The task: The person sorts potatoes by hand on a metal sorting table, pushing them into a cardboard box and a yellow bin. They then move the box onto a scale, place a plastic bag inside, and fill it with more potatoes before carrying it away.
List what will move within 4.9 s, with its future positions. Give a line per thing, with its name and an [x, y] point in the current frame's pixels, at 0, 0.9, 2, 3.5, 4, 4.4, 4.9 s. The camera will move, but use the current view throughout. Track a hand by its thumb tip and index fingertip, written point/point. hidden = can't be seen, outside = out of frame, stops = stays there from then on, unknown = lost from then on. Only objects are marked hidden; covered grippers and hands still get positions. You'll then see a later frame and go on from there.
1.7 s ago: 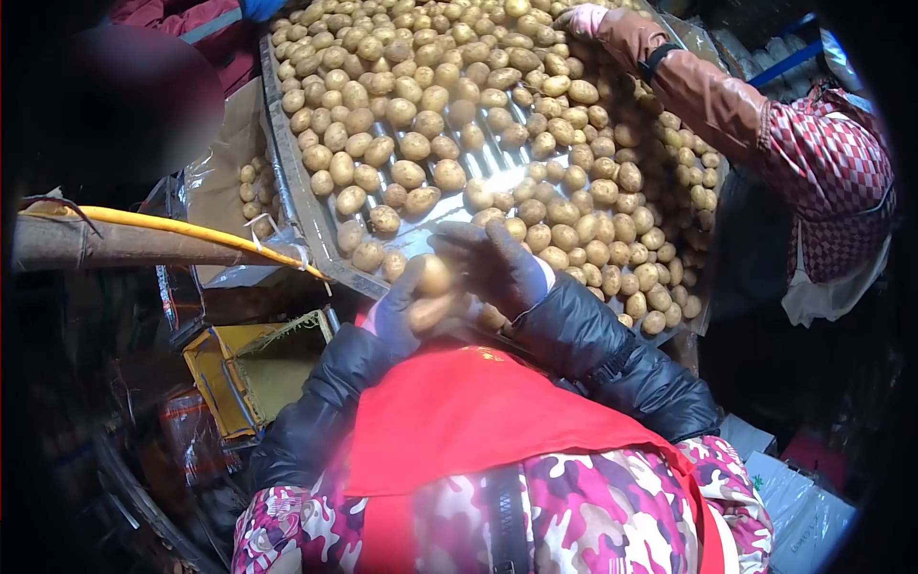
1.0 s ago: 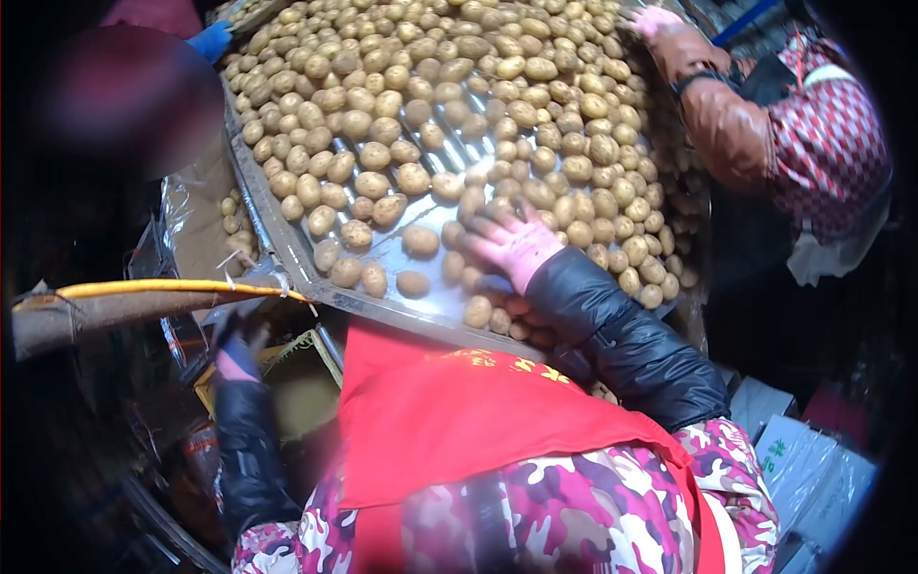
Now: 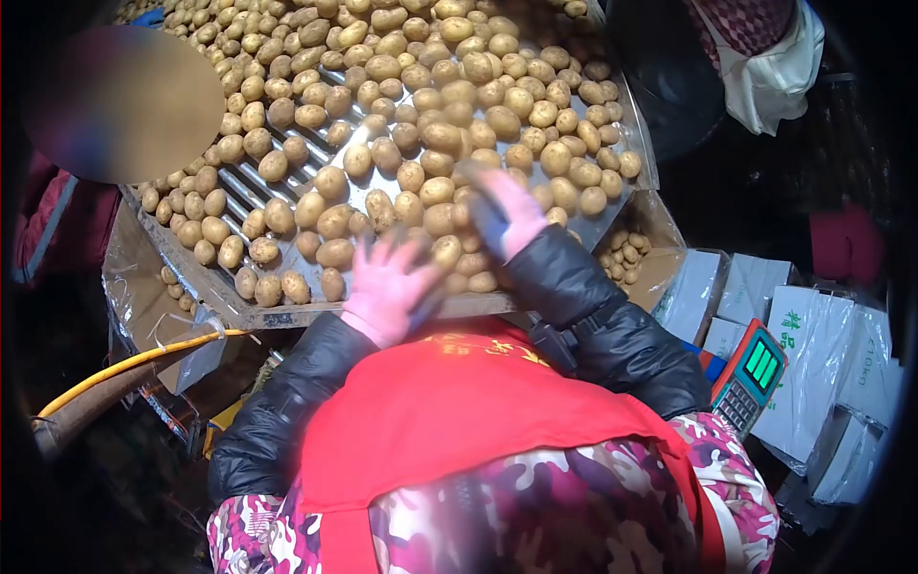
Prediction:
left hand: [426, 296]/[435, 263] [448, 290]/[454, 242] [250, 209]/[256, 199] [234, 173]/[209, 159] [167, 188]/[150, 196] [161, 194]/[150, 199] [167, 202]/[158, 204]
right hand: [471, 208]/[465, 177] [492, 241]/[465, 238] [456, 159]/[452, 159] stops

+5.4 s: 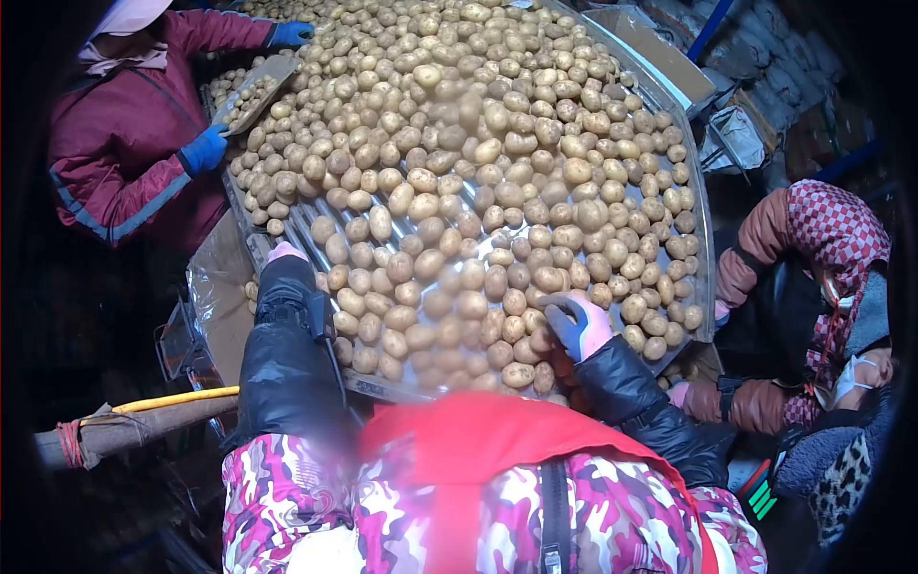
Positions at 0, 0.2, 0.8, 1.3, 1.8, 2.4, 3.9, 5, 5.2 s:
handful of small potatoes: hidden [533, 335] [508, 341] [520, 343] [530, 343] [534, 336] [530, 305] [560, 311] [480, 320]
left hand: [296, 253]/[290, 252] [317, 256]/[303, 250] [327, 220]/[306, 204] [294, 240]/[322, 228] [293, 189]/[285, 182] [345, 217]/[321, 197] [480, 261]/[482, 232] [484, 321]/[481, 283] [469, 318]/[495, 303]
right hand: [549, 311]/[544, 305] [526, 301]/[509, 306] [497, 312]/[477, 320] [511, 301]/[501, 331] [523, 305]/[510, 333] [530, 304]/[514, 330] [526, 279]/[502, 281] [555, 280]/[531, 273] [481, 299]/[471, 278]

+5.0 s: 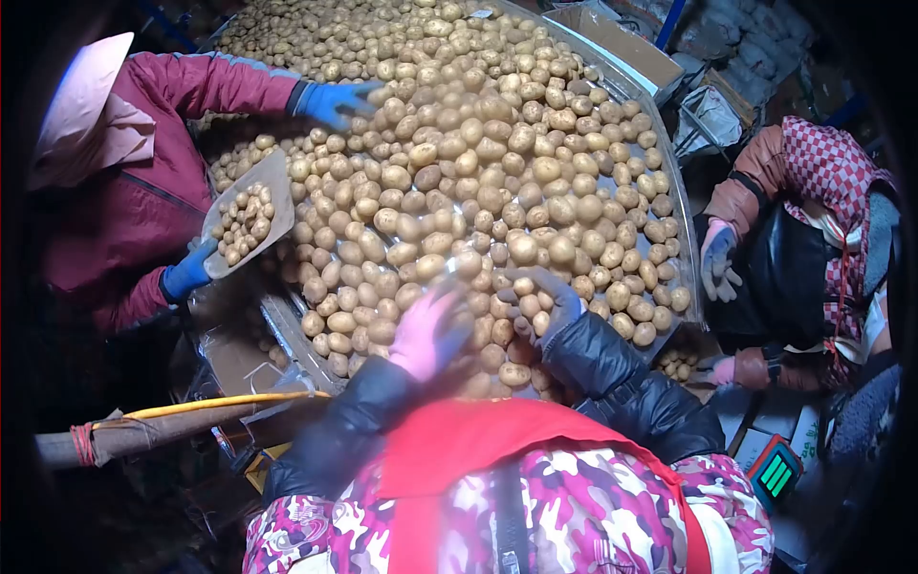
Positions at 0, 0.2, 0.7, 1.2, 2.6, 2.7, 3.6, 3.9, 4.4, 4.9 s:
plastic-lined cardboard box of potatoes: [683, 362] [683, 362] [683, 362] [683, 362] [683, 362] [683, 362] [661, 384] [665, 384] [676, 390] [670, 401]
handful of small potatoes: [534, 306] [458, 321] [374, 394] [318, 471] hidden hidden hidden hidden hidden hidden
left hand: [466, 323]/[460, 287] [448, 321]/[472, 304] [362, 371]/[384, 360] [301, 465]/[313, 455] [423, 342]/[416, 305] [423, 342]/[416, 303] [399, 330]/[406, 299] [419, 336]/[417, 305] [673, 417]/[696, 401] [676, 390]/[679, 383]
right hand: [524, 276]/[503, 272] [453, 301]/[444, 283] [431, 309]/[424, 290] [421, 355]/[410, 325] [553, 245]/[565, 217] [529, 301]/[536, 265] [622, 413]/[621, 412] [676, 444]/[675, 441] [629, 467]/[619, 461] [655, 466]/[649, 462]

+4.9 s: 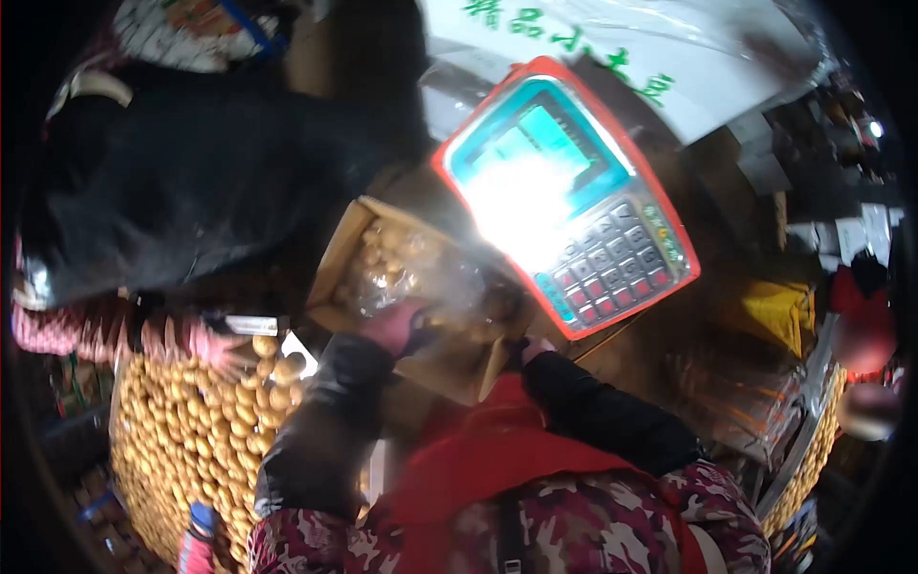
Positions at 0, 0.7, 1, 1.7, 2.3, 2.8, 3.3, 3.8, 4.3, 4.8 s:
plastic-lined cardboard box of potatoes: [423, 298] [451, 312] [528, 346] [770, 278] [826, 185] [828, 123] [805, 75] [781, 49] [780, 57] [791, 60]
left hand: [401, 305]/[398, 289] [334, 283]/[321, 273] [398, 349]/[382, 342] [691, 237]/[675, 225] [788, 131]/[778, 120] [787, 84]/[781, 77] [767, 48]/[760, 43] [740, 26]/[731, 20] [734, 27]/[727, 21] [754, 36]/[747, 32]
right hand: [499, 350]/[496, 348] [512, 359]/[513, 356] [582, 362]/[582, 363] [748, 330]/[746, 334] [805, 269]/[803, 275] [824, 185]/[823, 192] [817, 129]/[818, 137] [792, 85]/[791, 88] [791, 87]/[790, 89] [802, 89]/[799, 91]

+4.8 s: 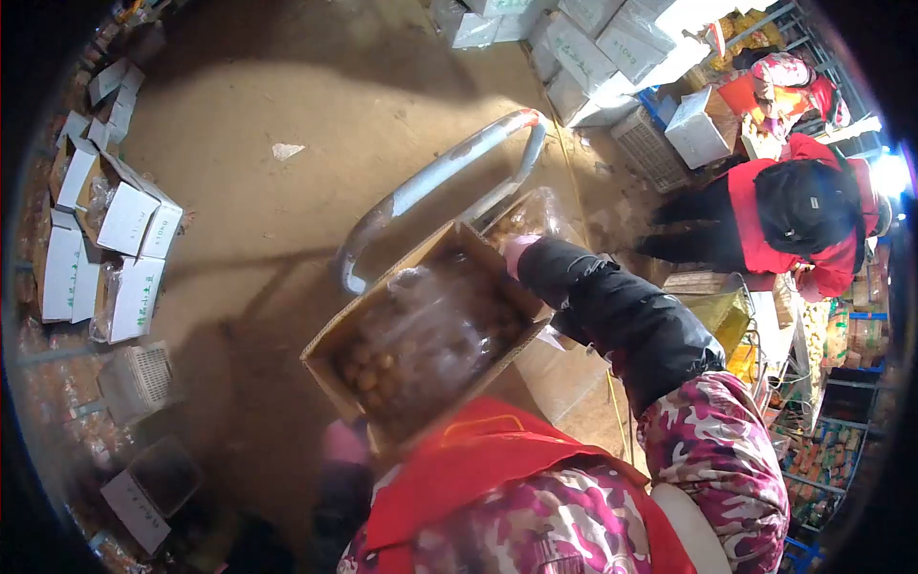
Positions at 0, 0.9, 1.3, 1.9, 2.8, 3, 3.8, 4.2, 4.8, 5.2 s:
plastic-lined cardboard box of potatoes: [426, 334] [441, 327] [408, 331] [434, 275] stops
left hand: [366, 421]/[355, 428] [396, 401]/[386, 407] [380, 401]/[373, 406] [563, 387]/[555, 389] [703, 446]/[698, 445] [698, 448]/[695, 445] [712, 474]/[709, 470] [753, 458]/[753, 451] [736, 473]/[735, 469] [714, 541]/[712, 539]
right hand: [506, 274]/[502, 272] [535, 265]/[536, 262] [577, 306]/[579, 299] [655, 456]/[648, 460] [640, 531]/[630, 532] [646, 534]/[636, 536] [665, 543]/[662, 541] [676, 552]/[673, 551] [682, 571]/[681, 571] outside

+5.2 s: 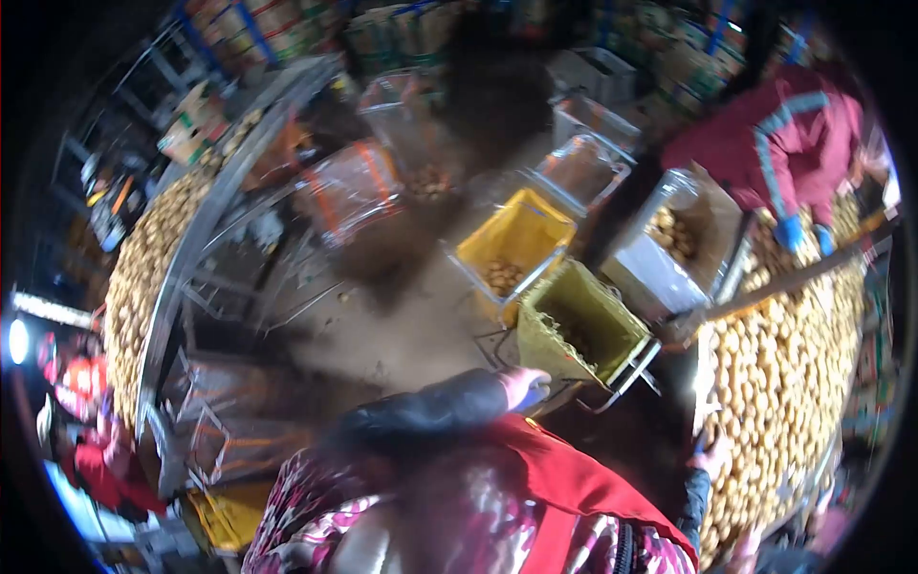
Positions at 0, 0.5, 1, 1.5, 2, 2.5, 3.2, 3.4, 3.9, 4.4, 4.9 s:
left hand: [543, 390]/[545, 381] [570, 410]/[565, 398] [654, 409]/[655, 393] [599, 426]/[589, 413] [585, 426]/[577, 414] [586, 396]/[588, 386] [684, 390]/[698, 377] [709, 411]/[723, 399] [724, 387]/[740, 367] stops
right hand: [705, 431]/[720, 423] [751, 361]/[753, 355] [740, 380]/[756, 361] [737, 374]/[752, 359] [739, 377]/[754, 360] [748, 385]/[756, 370] [720, 444]/[737, 433] [720, 454]/[737, 439] [757, 455]/[774, 448] [747, 413]/[763, 398] [783, 429]/[788, 427]

